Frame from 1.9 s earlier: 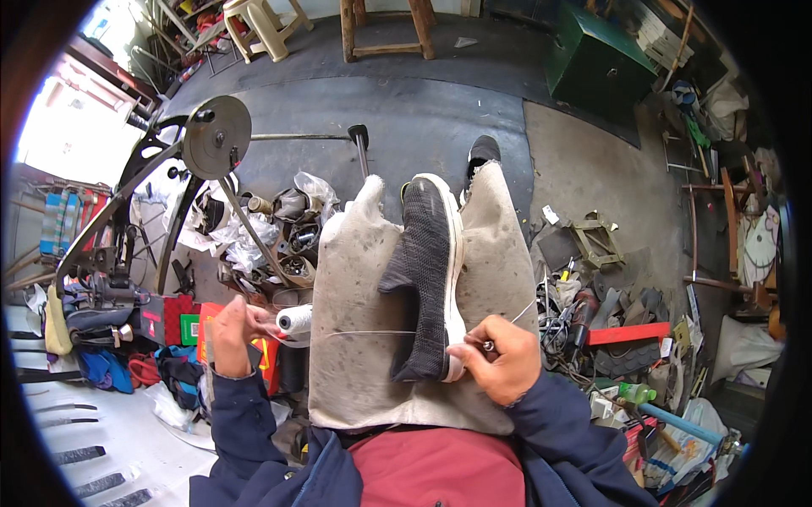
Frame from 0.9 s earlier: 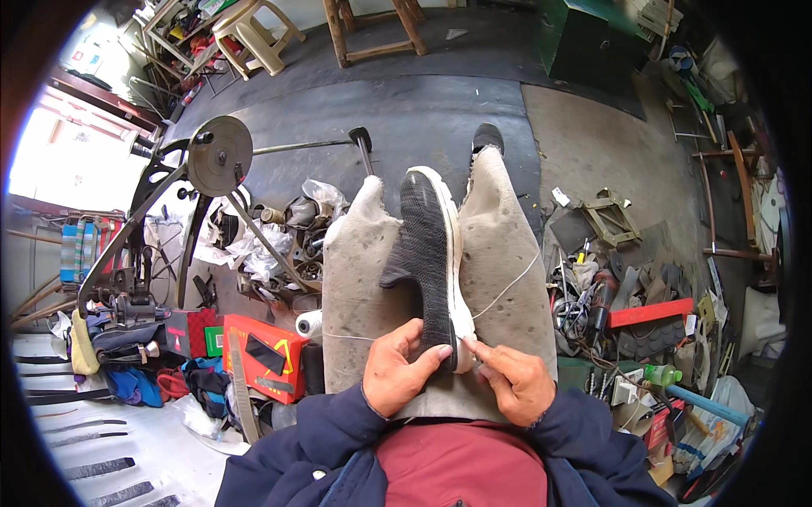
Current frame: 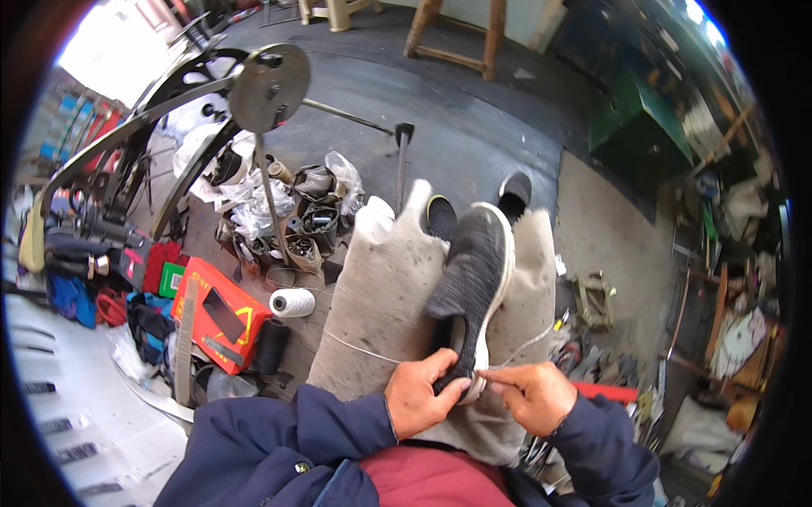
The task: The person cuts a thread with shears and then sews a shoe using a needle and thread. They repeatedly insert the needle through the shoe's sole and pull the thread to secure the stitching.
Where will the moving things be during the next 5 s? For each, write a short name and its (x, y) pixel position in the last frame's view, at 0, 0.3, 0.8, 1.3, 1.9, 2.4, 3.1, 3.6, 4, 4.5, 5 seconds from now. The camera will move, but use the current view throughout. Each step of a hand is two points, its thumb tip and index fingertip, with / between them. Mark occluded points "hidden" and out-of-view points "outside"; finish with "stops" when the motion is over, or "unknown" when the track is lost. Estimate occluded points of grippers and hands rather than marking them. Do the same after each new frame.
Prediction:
dark knit shoe with white sole: (471, 294) (474, 291) (474, 289) (478, 291) (487, 295) (487, 288) (482, 287) (482, 294) (482, 296) (471, 302) (478, 294)
stitching awl needle: (490, 382) (498, 380) (500, 374) (503, 367) (517, 358) (514, 356) (521, 354) (524, 383) (532, 382) (509, 373) (502, 395)
white thread: (360, 349) (360, 349) (360, 349) (360, 349) (351, 336) (365, 327) (366, 331) (364, 344) (369, 345) (413, 329) (384, 337)
left hand: (467, 383)/(459, 371) (470, 380)/(466, 360) (472, 376)/(469, 357) (473, 377)/(472, 354) (459, 351)/(457, 345) (474, 352)/(481, 341) (471, 364)/(478, 357) (494, 367)/(472, 358) (484, 361)/(472, 354) (385, 314)/(365, 331) (472, 386)/(487, 378)
right hand: (499, 391)/(486, 377) (502, 385)/(486, 373) (496, 381)/(489, 368) (494, 374)/(494, 369) (512, 361)/(514, 355) (508, 361)/(517, 356) (508, 364)/(542, 358) (540, 388)/(517, 343) (500, 389)/(525, 388) (465, 382)/(503, 368) (495, 401)/(500, 387)

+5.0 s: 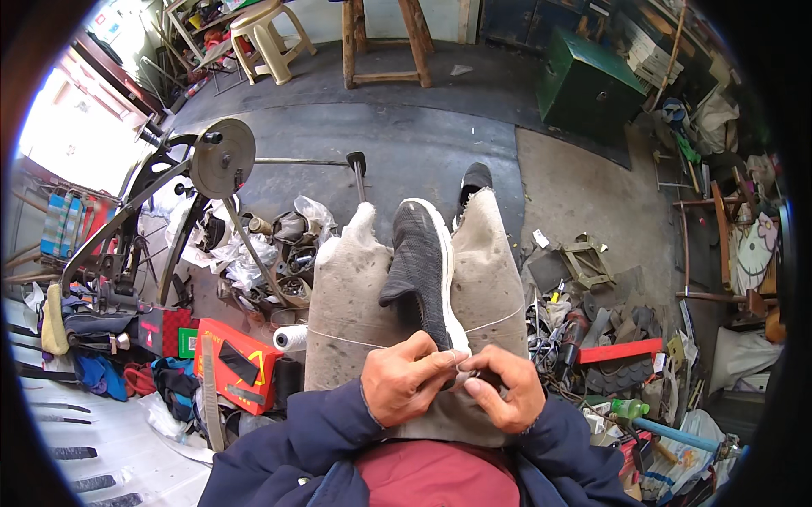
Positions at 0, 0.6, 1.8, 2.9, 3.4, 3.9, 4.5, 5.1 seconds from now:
dark knit shoe with white sole: (421, 283) (421, 289) (422, 289) (419, 297) (420, 292) (420, 293) (427, 290) (442, 270)
stitching awl needle: (476, 373) (625, 318) (476, 358) (555, 327) (469, 389) (462, 387) (466, 372) (481, 358)
white thread: (350, 340) (512, 330) (337, 331) (376, 354) (336, 364) stops
left hand: (444, 370)/(454, 359) (437, 341)/(438, 336) (406, 320)/(420, 321) (367, 363)/(344, 327) (439, 387)/(436, 373) (437, 382)/(436, 364) (446, 381)/(440, 366) (456, 372)/(448, 351)
right hand: (470, 380)/(473, 366) (640, 319)/(613, 317) (441, 375)/(476, 368) (536, 323)/(536, 324) (474, 406)/(465, 374) (475, 406)/(460, 372) (483, 376)/(465, 367) (480, 360)/(476, 360)

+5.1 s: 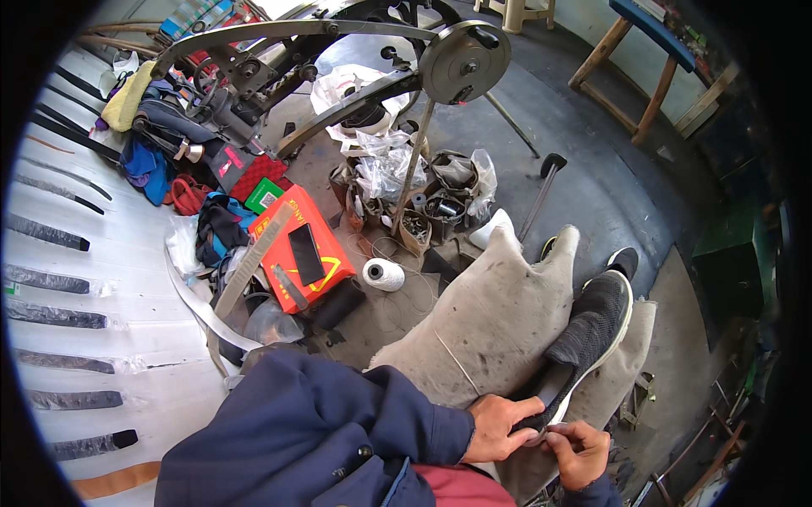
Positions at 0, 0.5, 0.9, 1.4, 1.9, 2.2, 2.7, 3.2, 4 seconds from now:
dark knit shoe with white sole: (587, 343) (588, 352) (577, 354) (575, 347) (575, 350) (575, 351) (575, 354) (569, 355) (579, 360)
stitching awl needle: (553, 435) (574, 439) (571, 437) (565, 435) (570, 437) (572, 463) (565, 454) (560, 438) (554, 445)
white thread: (458, 364) (460, 350) (546, 430) (453, 361) (446, 363) (459, 378) (576, 432) (505, 351) (485, 364)
left hand: (534, 437)/(540, 413) (545, 414)/(556, 400) (540, 429)/(531, 428) (539, 417)/(543, 412) (535, 419)/(534, 420) (543, 429)/(542, 418) (551, 418)/(552, 411) (499, 315)/(475, 327) (543, 428)/(550, 427)
right hand: (551, 436)/(548, 433) (566, 441)/(569, 434) (567, 441)/(572, 436) (559, 437)/(569, 433) (555, 440)/(583, 445) (569, 477)/(583, 426) (537, 452)/(556, 459) (522, 432)/(559, 433) (550, 451)/(557, 436)

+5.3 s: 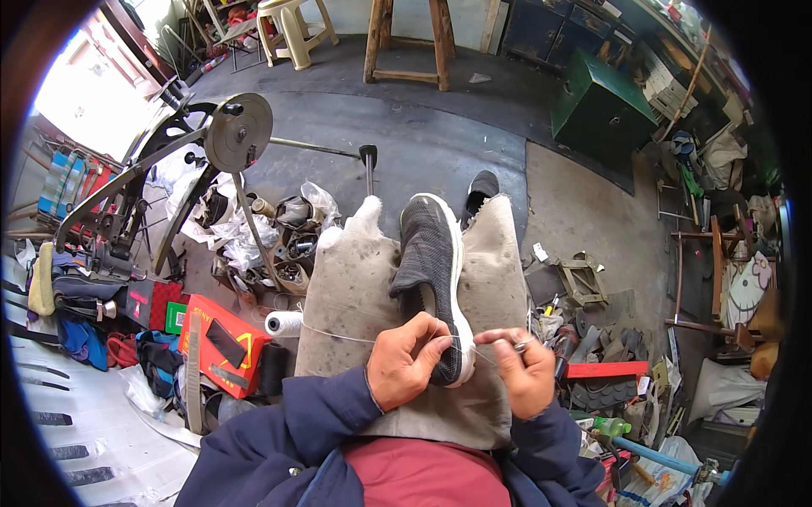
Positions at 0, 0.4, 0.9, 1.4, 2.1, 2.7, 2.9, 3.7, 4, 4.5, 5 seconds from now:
dark knit shoe with white sole: (431, 284) (428, 285) (420, 287) (425, 288) (427, 287) (425, 287) (425, 286) (439, 269) (445, 268) (446, 274) (447, 276)
stitching awl needle: (519, 347) (479, 368) (475, 371) (476, 366) (476, 390) (463, 388) (465, 384) (481, 370) (475, 363) (497, 360) (500, 356)
white thread: (340, 336) (410, 345) (354, 354) (362, 352) (332, 359) (332, 359) (332, 359) (332, 359) (332, 359) (324, 354) (311, 359)
left hand: (446, 343)/(444, 339) (386, 306)/(407, 315) (241, 298)/(267, 305) (329, 328)/(308, 300) (442, 381)/(445, 366) (440, 380)/(441, 364) (442, 380)/(442, 365) (451, 376)/(444, 360) (456, 374)/(449, 354) (446, 353)/(445, 339) (447, 357)/(441, 354)
right hand: (495, 347)/(492, 349) (439, 373)/(474, 370) (439, 369)/(471, 372) (442, 369)/(474, 372) (480, 404)/(482, 371) (473, 412)/(464, 374) (478, 408)/(466, 372) (483, 377)/(469, 366) (468, 366)/(468, 364) (488, 365)/(487, 355) (492, 361)/(492, 355)

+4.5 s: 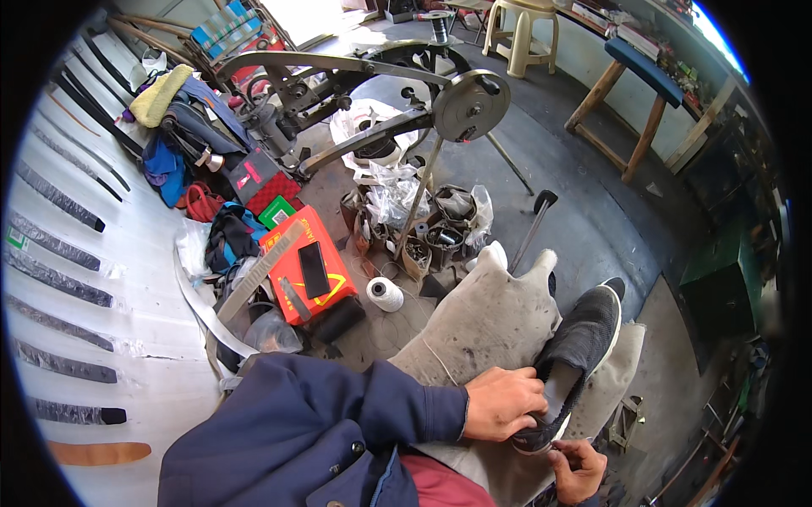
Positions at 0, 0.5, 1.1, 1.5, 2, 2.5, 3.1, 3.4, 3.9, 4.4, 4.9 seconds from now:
stitching awl needle: (560, 450) (563, 449) (557, 447) (571, 449) (591, 470) (562, 447) (560, 457) (560, 448) (561, 449) (554, 460) (595, 463)
white thread: (440, 361) (438, 364) (441, 363) (437, 359) (582, 457) (519, 409) (485, 365) (490, 369) stops
left hand: (533, 422)/(537, 410) (541, 429)/(535, 423) (529, 428)/(534, 424) (534, 428)/(538, 425) (548, 421)/(534, 422) (516, 399)/(500, 391) (530, 444)/(549, 441) (538, 438)/(560, 437) (546, 450)/(558, 444) (556, 424)/(556, 420) (557, 422)/(558, 417)
right hand: (551, 450)/(555, 442) (554, 448)/(558, 443) (544, 447)/(557, 448) (560, 454)/(573, 458) (611, 478)/(588, 484) (529, 439)/(555, 446) (543, 457)/(556, 451) (555, 457)/(561, 447) (558, 455)/(564, 447) (554, 463)/(555, 459) (586, 461)/(602, 445)

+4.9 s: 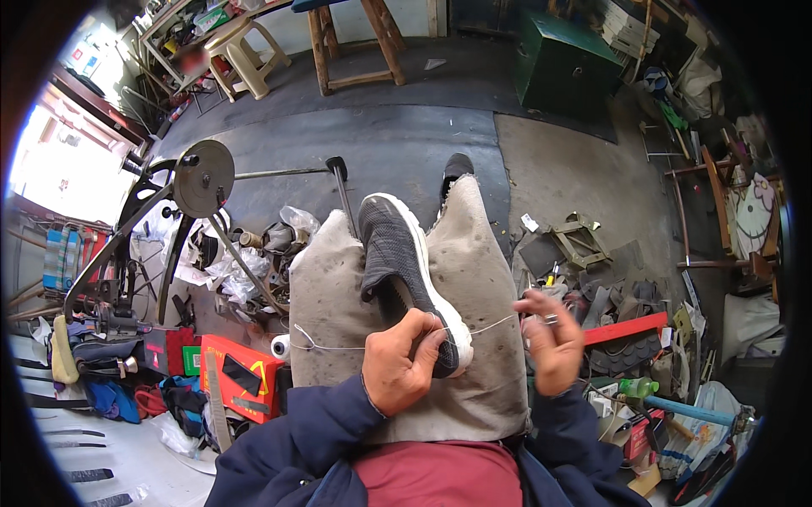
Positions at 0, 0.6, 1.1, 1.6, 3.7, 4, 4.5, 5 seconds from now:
stitching awl needle: (549, 319) (510, 328) (484, 357) (478, 360) (481, 362) (479, 360) (489, 343) (507, 337)
white thread: (336, 347) (334, 348) (355, 335) (353, 354) (332, 353) (332, 353) (332, 353) (322, 340)
left hand: (441, 334)/(437, 330) (436, 329)/(434, 326) (229, 292)/(265, 298) (204, 313)/(224, 324) (447, 369)/(433, 363) (449, 369)/(436, 360) (462, 359)/(448, 337) (446, 336)/(442, 330)
right hand: (537, 327)/(539, 300) (487, 331)/(485, 336) (438, 373)/(478, 360) (438, 370)/(475, 363) (485, 372)/(461, 355) (489, 367)/(467, 353) (484, 351)/(485, 348) (500, 344)/(500, 338)

